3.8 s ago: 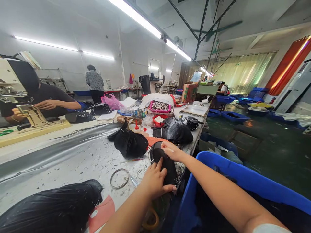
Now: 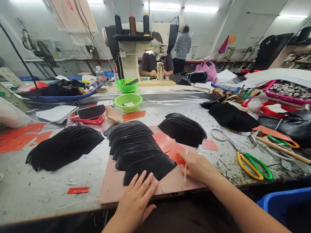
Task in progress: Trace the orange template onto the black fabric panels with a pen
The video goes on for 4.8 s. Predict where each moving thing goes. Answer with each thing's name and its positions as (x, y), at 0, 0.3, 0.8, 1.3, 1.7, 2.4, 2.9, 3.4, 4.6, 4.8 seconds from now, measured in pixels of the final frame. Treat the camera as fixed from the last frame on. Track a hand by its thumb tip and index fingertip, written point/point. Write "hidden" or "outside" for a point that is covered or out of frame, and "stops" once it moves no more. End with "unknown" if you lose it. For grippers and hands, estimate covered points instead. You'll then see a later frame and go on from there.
orange template: (169, 147) (168, 148) (192, 156) (162, 179) (162, 179) (154, 179) (158, 177) (159, 175) (144, 180) (143, 181)
white pen: (186, 166) (188, 162) (228, 199) (193, 192) (194, 193) (192, 194) (200, 182) (186, 162) hidden hidden
black fabric panel: (150, 168) (150, 170) (161, 178) hidden hidden hidden hidden hidden hidden hidden
left hand: (151, 201)/(158, 183) (151, 192)/(155, 177) (155, 190)/(154, 170) (151, 194)/(153, 179) (152, 193)/(153, 180) (172, 215)/(176, 190) (172, 211)/(174, 189) (172, 207)/(174, 186) (167, 202)/(176, 189) (166, 202)/(176, 190)
right hand: (184, 164)/(179, 154) (182, 160)/(179, 151) (212, 183)/(200, 170) (179, 189)/(175, 179) (180, 188)/(177, 181) (180, 190)/(178, 185) (190, 169)/(181, 162) (179, 160)/(180, 166) (142, 170)/(143, 175) (140, 171)/(142, 177)

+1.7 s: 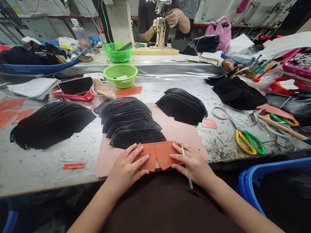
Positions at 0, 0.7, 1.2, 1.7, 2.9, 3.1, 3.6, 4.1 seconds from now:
orange template: (156, 156) (147, 156) (151, 155) (152, 152) (136, 158) (135, 159) (145, 158) (177, 103)
white pen: (187, 166) (185, 167) (194, 157) (182, 139) hidden hidden (175, 146) (204, 114)
left hand: (146, 168)/(147, 156) (165, 185)/(169, 164) (164, 181)/(168, 163) (165, 178)/(167, 161) (160, 175)/(170, 164) (160, 174)/(169, 164) (161, 178)/(168, 164) (133, 146)/(129, 131)
right hand: (174, 162)/(171, 156) (173, 164)/(171, 160) (185, 146)/(176, 140) (175, 137)/(175, 142) (135, 147)/(137, 152) (133, 149)/(135, 154) (167, 143)/(168, 143) (195, 111)/(199, 113)

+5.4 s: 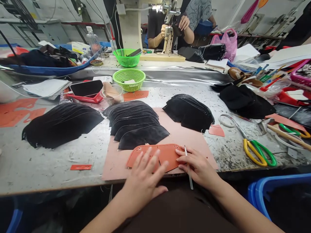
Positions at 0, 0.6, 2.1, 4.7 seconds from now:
orange template: (156, 157) (158, 156) (153, 157) (168, 129)
white pen: (189, 168) (190, 146) hidden hidden
left hand: (162, 182)/(162, 163) (165, 185)/(171, 165) (169, 190)/(172, 166) (173, 183)/(171, 167)
right hand: (181, 163)/(177, 162) (185, 143)/(182, 147) (137, 149)/(139, 154) (180, 159)/(175, 151)

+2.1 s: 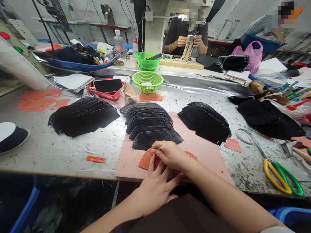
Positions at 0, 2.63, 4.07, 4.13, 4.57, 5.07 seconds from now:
orange template: (163, 160) (182, 134) stops
white earbud: hidden (221, 163) (262, 195) (263, 196) (247, 195) (240, 198)
left hand: (181, 196)/(186, 172) (203, 189)/(202, 173) (259, 201)/(263, 188) (248, 194)/(261, 195) (222, 192)/(247, 203) (229, 198)/(235, 208)
right hand: (153, 149)/(153, 154) (208, 167)/(199, 157) (280, 203)/(244, 187) (286, 207)/(250, 191) (272, 207)/(236, 191) (265, 211)/(227, 193)

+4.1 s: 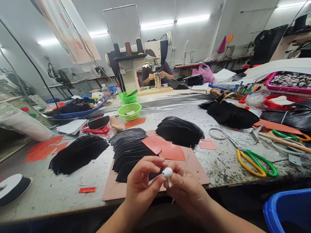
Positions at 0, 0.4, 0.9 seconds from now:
white earbud: (168, 174) (165, 177) (165, 181)
left hand: (163, 176)/(160, 173) (155, 181)/(161, 182) (156, 183)/(160, 189)
right hand: (172, 176)/(169, 175) (169, 179)/(166, 178) (168, 183)/(164, 182)

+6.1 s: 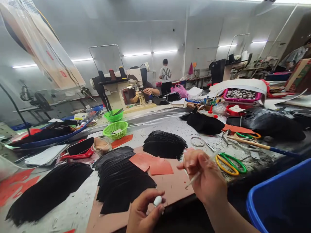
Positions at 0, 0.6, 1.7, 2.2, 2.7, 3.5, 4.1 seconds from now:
orange template: (152, 164) (152, 164) (152, 164) (152, 166) (131, 186) (140, 201) (139, 201)
white pen: (193, 179) hidden hidden hidden hidden (167, 193) (165, 194)
white earbud: (157, 201) (156, 211) hidden hidden hidden hidden hidden
left hand: (162, 204)/(162, 195) (161, 220)/(161, 201) (110, 208)/(114, 200) (140, 168)/(138, 155) (114, 192)/(115, 184) (129, 221)/(130, 202) (143, 228)/(140, 203)
right hand: (200, 155)/(194, 169) (159, 211)/(152, 208) unknown

